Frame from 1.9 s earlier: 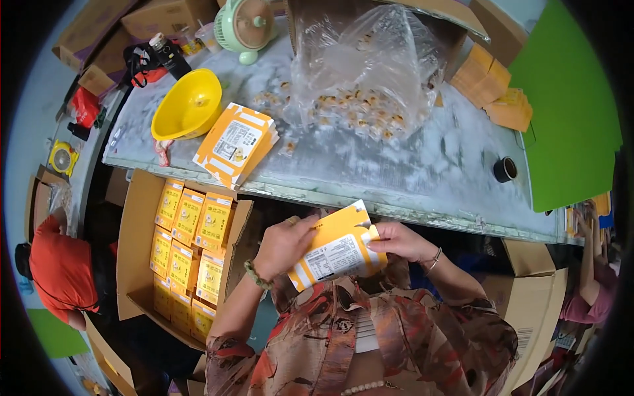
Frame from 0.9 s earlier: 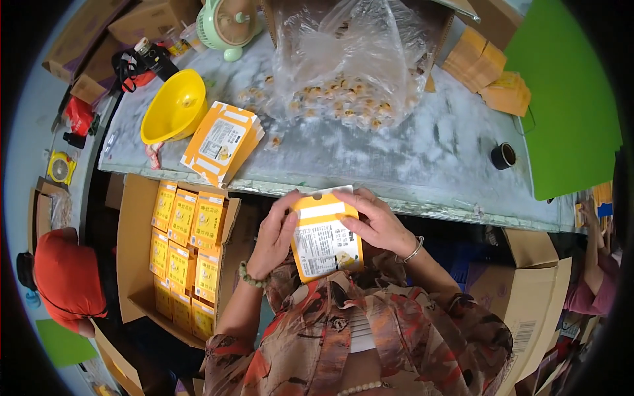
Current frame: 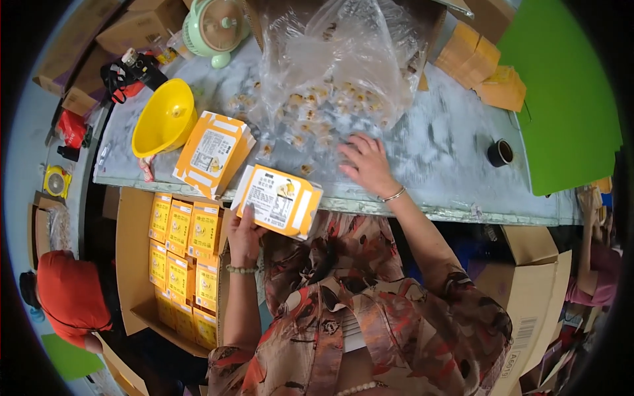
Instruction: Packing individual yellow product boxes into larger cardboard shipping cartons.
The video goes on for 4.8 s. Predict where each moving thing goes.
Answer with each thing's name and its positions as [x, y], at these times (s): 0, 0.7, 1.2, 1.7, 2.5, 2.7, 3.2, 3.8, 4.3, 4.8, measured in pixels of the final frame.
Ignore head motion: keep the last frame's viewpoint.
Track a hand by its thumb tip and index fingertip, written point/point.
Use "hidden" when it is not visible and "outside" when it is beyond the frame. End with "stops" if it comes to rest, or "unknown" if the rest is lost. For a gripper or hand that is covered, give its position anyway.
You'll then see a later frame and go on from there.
yellow product box: [278, 201] [282, 188] [329, 189] [346, 172] [260, 187] [264, 189] [284, 183] [319, 159] [335, 150] [345, 220]
bunch of wrapped candies: [351, 152] [394, 168] [387, 182] [397, 178] hidden hidden hidden hidden hidden hidden
bunch of wrapped candies: hidden hidden hidden hidden [367, 135] [343, 133] [351, 151] [375, 158] hidden hidden
left hand: [247, 208]/[252, 202] [248, 197]/[254, 190] [301, 198]/[297, 188] [325, 183]/[317, 174] [242, 219]/[249, 206] [239, 221]/[245, 207] [256, 208]/[261, 198] [300, 173]/[292, 163] [319, 175]/[310, 165] [328, 225]/[304, 174]
right hand: [345, 167]/[343, 144] [410, 166]/[416, 142] [390, 201]/[385, 166] [402, 203]/[401, 159] [375, 148]/[374, 130] [350, 143]/[345, 124] [348, 169]/[339, 149] [391, 181]/[384, 140] [368, 154]/[365, 148] [376, 202]/[372, 179]

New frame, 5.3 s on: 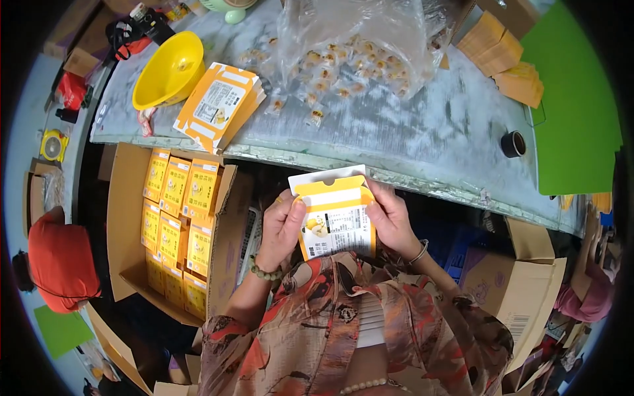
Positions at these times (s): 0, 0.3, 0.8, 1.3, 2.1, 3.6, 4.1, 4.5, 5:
yellow product box: [335, 220] [337, 223] [341, 236] [334, 218] [199, 249] [194, 248] stops
yellow product box: [217, 104] [217, 104] [217, 104] [217, 104] [217, 104] [243, 129] [324, 224] [331, 193] [326, 215]
left hand: [304, 205]/[313, 204] [302, 209]/[316, 208] [326, 244]/[326, 221] [287, 188]/[322, 190] [193, 270]/[197, 268] [218, 137]/[192, 116] [315, 224]/[306, 192] [311, 194]/[293, 164] [294, 188]/[301, 183]
right hand: [369, 204]/[366, 173] [369, 208]/[358, 196] [364, 244]/[360, 221] [352, 256]/[345, 193] [363, 140]/[360, 124] [269, 102]/[271, 86] [351, 224]/[343, 219] [364, 169]/[371, 139] [353, 194]/[349, 176]

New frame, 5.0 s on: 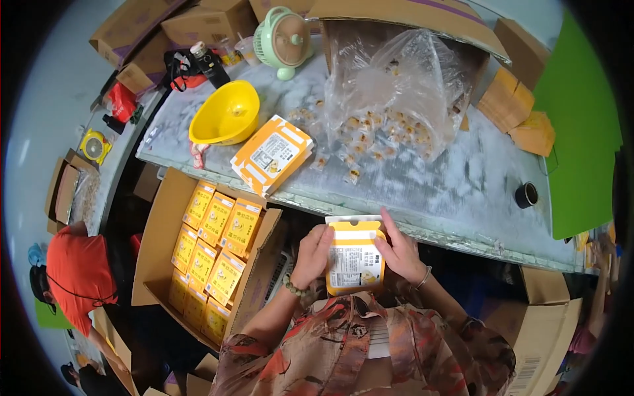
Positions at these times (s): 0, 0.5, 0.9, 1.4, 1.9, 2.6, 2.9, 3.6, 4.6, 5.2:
yellow product box: [355, 256] [346, 262] [317, 237] [315, 209] [313, 206] [318, 200] [320, 197] [337, 179] [324, 208] [315, 204]
bunch of wrapped candies: [350, 166] [350, 166] [343, 162] [379, 187] [386, 185] [386, 185] [389, 187] [383, 188] hidden hidden
bunch of wrapped candies: hidden hidden hidden hidden hidden hidden hidden hidden [386, 150] [379, 177]
left hand: [330, 231]/[336, 227] [331, 258]/[334, 246] [284, 240]/[288, 231] [286, 214]/[292, 210] [281, 211]/[287, 208] [289, 207]/[293, 204] [293, 205]/[297, 202] [313, 183]/[315, 184] [292, 217]/[301, 212] [283, 217]/[293, 213]
right hand: [379, 240]/[377, 225] [363, 245]/[365, 235] [322, 175]/[321, 159] [381, 182]/[377, 168] [409, 169]/[406, 161] [410, 184]/[409, 171] [405, 198]/[409, 167] [392, 208]/[389, 175] [384, 165]/[378, 151] [383, 159]/[381, 154]

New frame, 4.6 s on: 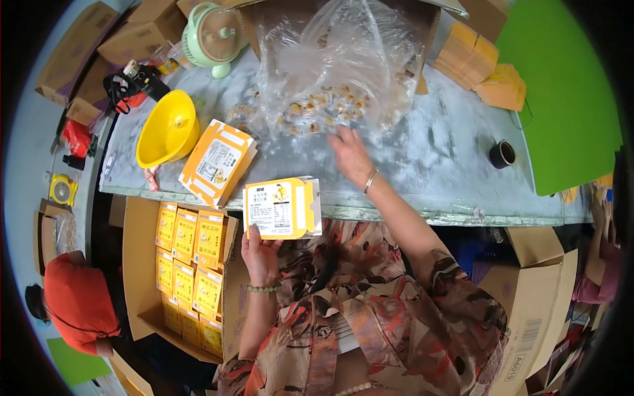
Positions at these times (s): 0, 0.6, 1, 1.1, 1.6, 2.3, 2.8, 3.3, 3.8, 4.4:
yellow product box: [281, 209] [271, 206] [274, 207] [271, 208] [273, 192] [281, 187] [283, 180] [297, 165] [330, 211] [325, 261]
bunch of wrapped candies: [339, 132] [335, 163] [335, 163] [335, 163] [344, 162] [334, 157] [337, 158] hidden hidden hidden
left hand: [249, 226]/[259, 219] [242, 227]/[252, 221] [244, 229]/[252, 220] [242, 229]/[251, 221] [250, 212]/[253, 207] [254, 207]/[259, 205] [261, 200]/[261, 197] [277, 185]/[277, 180] [305, 217]/[283, 176] [300, 251]/[305, 242]
right hand: [338, 148]/[330, 135] [335, 143]/[333, 138] [313, 124]/[304, 117] [319, 130]/[308, 124] [370, 177]/[356, 141] [378, 170]/[379, 154] [352, 169]/[350, 143] [326, 157]/[323, 140] [349, 199]/[313, 175] [350, 239]/[339, 228]

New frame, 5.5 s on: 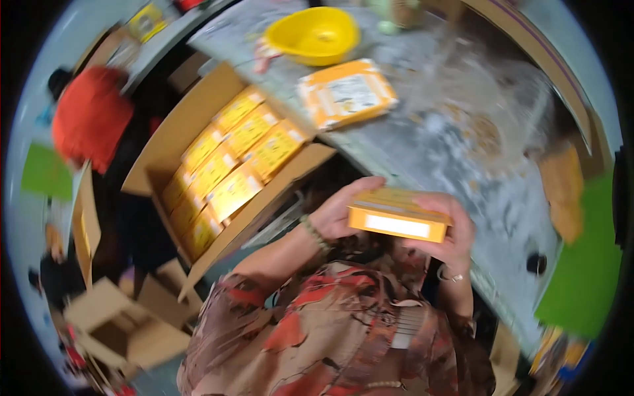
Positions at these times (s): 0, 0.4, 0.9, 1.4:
yellow product box: [398, 215] [196, 173] [189, 189] [196, 215]
left hand: [375, 190]/[382, 176] [188, 191]/[192, 186] [182, 207]/[185, 208] [177, 205]/[175, 205]
right hand: [400, 249]/[422, 196] [416, 184]/[421, 159] [385, 187]/[384, 170] [405, 214]/[405, 200]

